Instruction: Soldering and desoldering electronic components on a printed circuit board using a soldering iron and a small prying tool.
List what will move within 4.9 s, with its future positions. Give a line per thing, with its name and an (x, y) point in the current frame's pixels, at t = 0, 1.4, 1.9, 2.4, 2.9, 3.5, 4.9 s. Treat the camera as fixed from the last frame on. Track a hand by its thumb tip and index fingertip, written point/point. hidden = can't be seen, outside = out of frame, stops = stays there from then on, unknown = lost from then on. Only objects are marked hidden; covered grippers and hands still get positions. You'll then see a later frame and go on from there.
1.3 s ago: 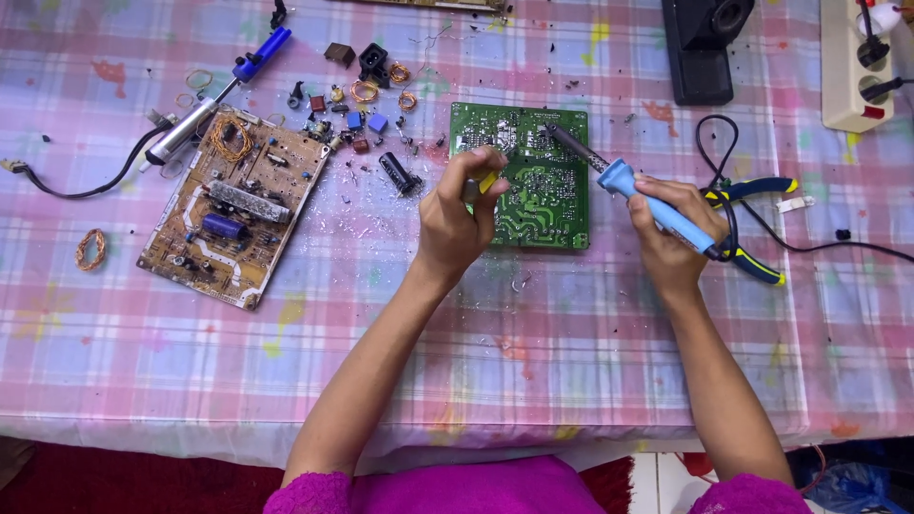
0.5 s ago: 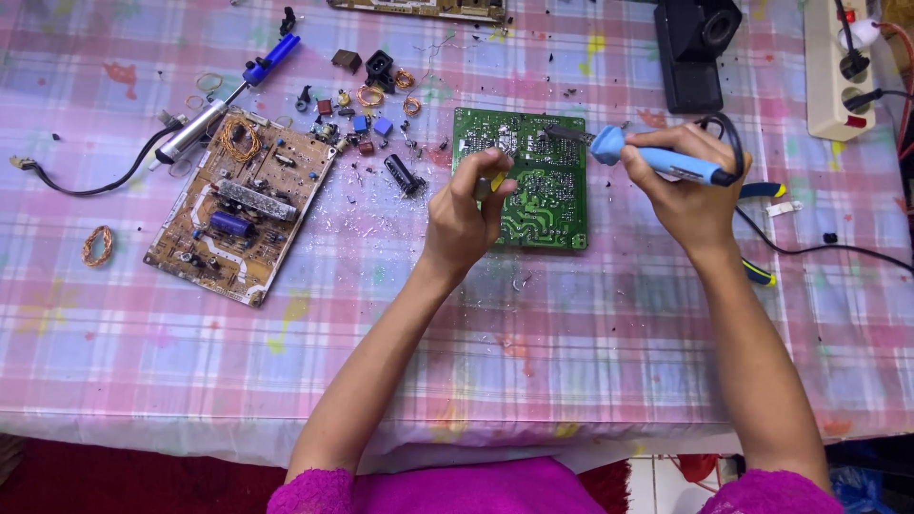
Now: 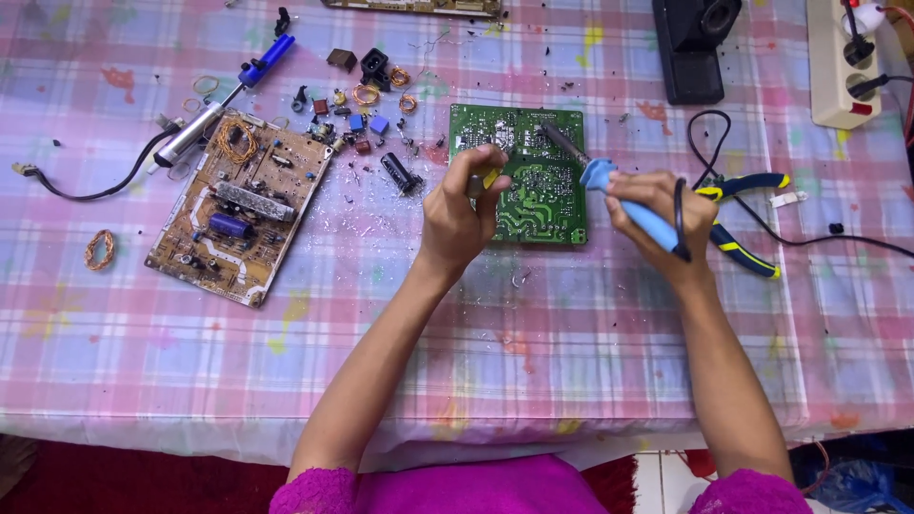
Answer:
light blue soldering iron: (606, 180) (641, 160) (640, 161) (650, 144) (590, 48) (659, 123) (659, 137)
left hand: (508, 178)/(486, 151) (498, 171)/(476, 145) (498, 170)/(476, 145) (498, 172)/(476, 146) (493, 172)/(471, 147) (496, 171)/(474, 144) (494, 165)/(474, 141)
right hand: (606, 195)/(610, 192) (658, 161)/(658, 160) (659, 160)/(659, 159) (674, 132)/(676, 139) (592, 25)/(599, 23) (680, 107)/(677, 117) (684, 122)/(680, 129)

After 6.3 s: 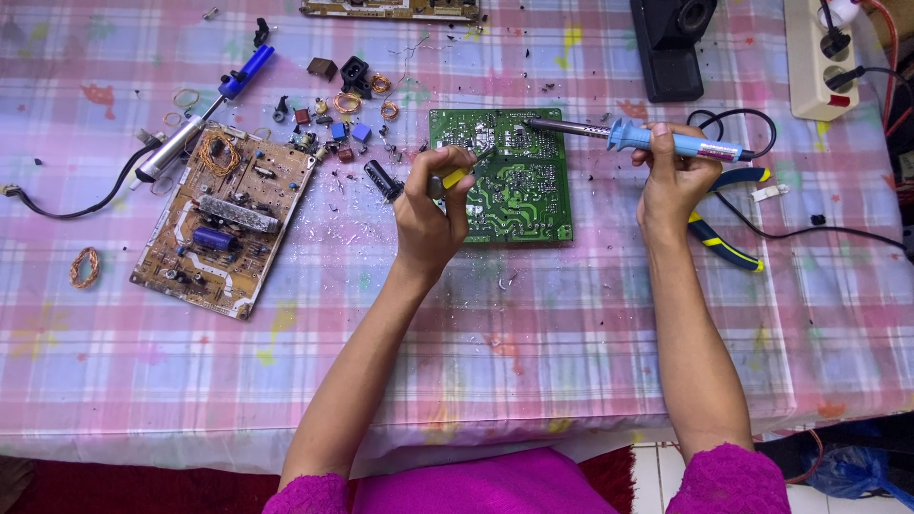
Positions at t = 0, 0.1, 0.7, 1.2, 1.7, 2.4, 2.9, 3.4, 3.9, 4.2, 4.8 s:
light blue soldering iron: (636, 136) (635, 135) (594, 62) (571, 36) (557, 35) (551, 38) (576, 46) (574, 48) stops
small yellow-handled screwdriver: (458, 174) (458, 174) (452, 171) (441, 163) (434, 162) (431, 162) (438, 165) stops
left hand: (469, 173)/(445, 149) (469, 173)/(445, 149) (461, 172)/(439, 151) (449, 166)/(425, 143) stops
right hand: (658, 122)/(656, 132) (657, 122)/(656, 131) (608, 29)/(606, 36) (569, 19)/(574, 17) (552, 20)/(561, 18) (546, 18)/(559, 16) (577, 34)/(579, 23) (571, 35)/(574, 23) (570, 27)/(585, 14) (566, 21)/(580, 15) (565, 37)/(570, 27)

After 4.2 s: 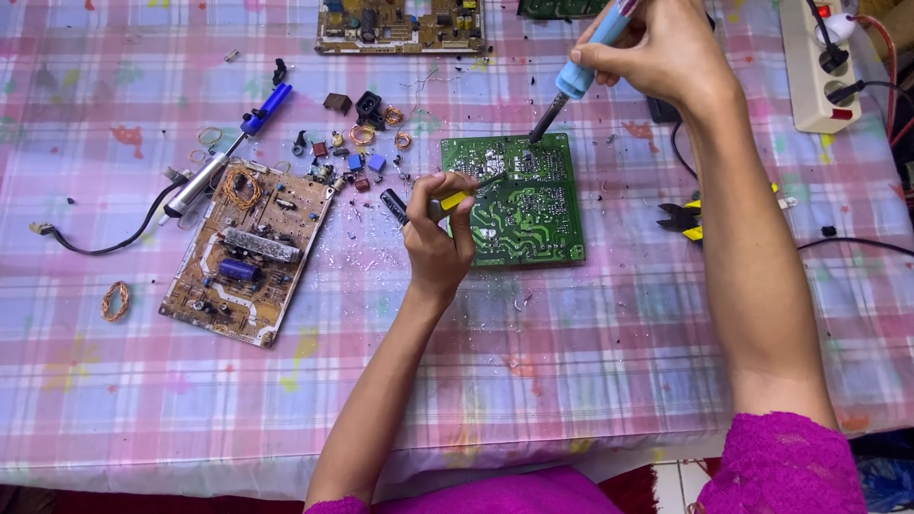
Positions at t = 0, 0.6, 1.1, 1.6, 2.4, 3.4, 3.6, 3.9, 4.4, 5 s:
light blue soldering iron: (578, 74) (579, 80) (629, 109) (636, 168) (615, 189) (626, 179) (628, 181) (617, 180) (620, 179) (622, 130)
right hand: (576, 57)/(588, 51) (575, 71)/(580, 62) (641, 86)/(646, 88) (650, 162)/(652, 158) (619, 191)/(623, 192) (641, 180)/(639, 178) (646, 177)/(645, 174) (631, 175)/(632, 170) (635, 175)/(635, 171) (629, 121)/(633, 119)

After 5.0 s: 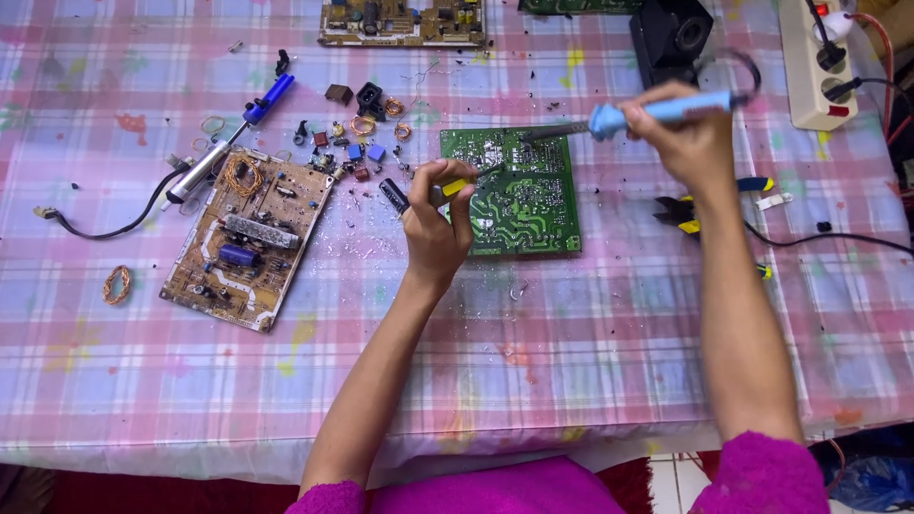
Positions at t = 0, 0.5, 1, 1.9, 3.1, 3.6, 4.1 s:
light blue soldering iron: (617, 119) (559, 65) (565, 66) (563, 68) (623, 156) (625, 156) (615, 144)
small yellow-handled screwdriver: (458, 186) (465, 190) (471, 196) (475, 198) (449, 176) (452, 184) (460, 183)
left hand: (468, 184)/(445, 162) (472, 190)/(452, 172) (482, 195)/(460, 175) (484, 198)/(464, 179) (451, 175)/(435, 170) (456, 184)/(439, 180) (460, 187)/(445, 181)
right hand: (624, 109)/(628, 108) (556, 54)/(560, 42) (565, 50)/(569, 42) (559, 52)/(567, 49) (637, 141)/(641, 150) (637, 143)/(642, 150) (624, 132)/(631, 131)

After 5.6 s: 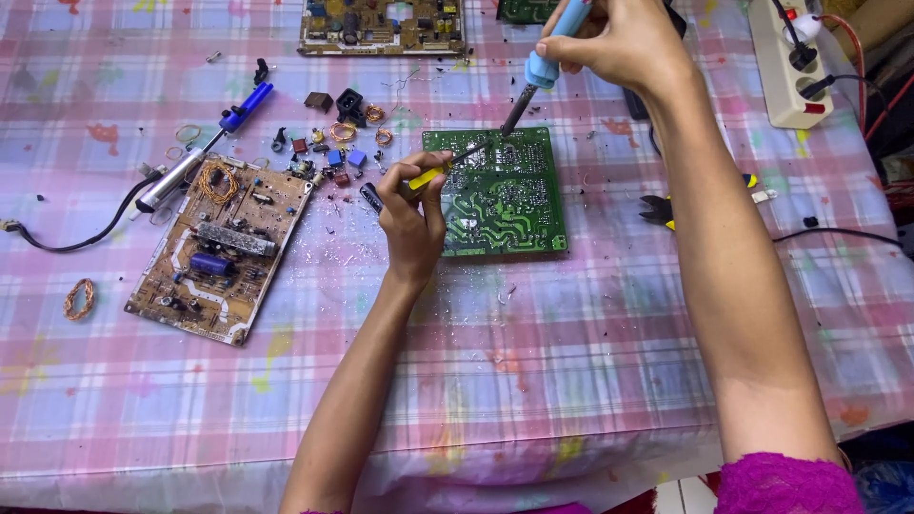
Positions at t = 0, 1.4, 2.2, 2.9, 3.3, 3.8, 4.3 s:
light blue soldering iron: (546, 63) (598, 148) (603, 149) (607, 148) (611, 132) (611, 135) (771, 106)
right hand: (541, 48)/(552, 39) (599, 144)/(608, 138) (614, 140)/(620, 138) (618, 134)/(625, 135) (626, 118)/(632, 125) (629, 121)/(630, 128) (801, 100)/(795, 106)

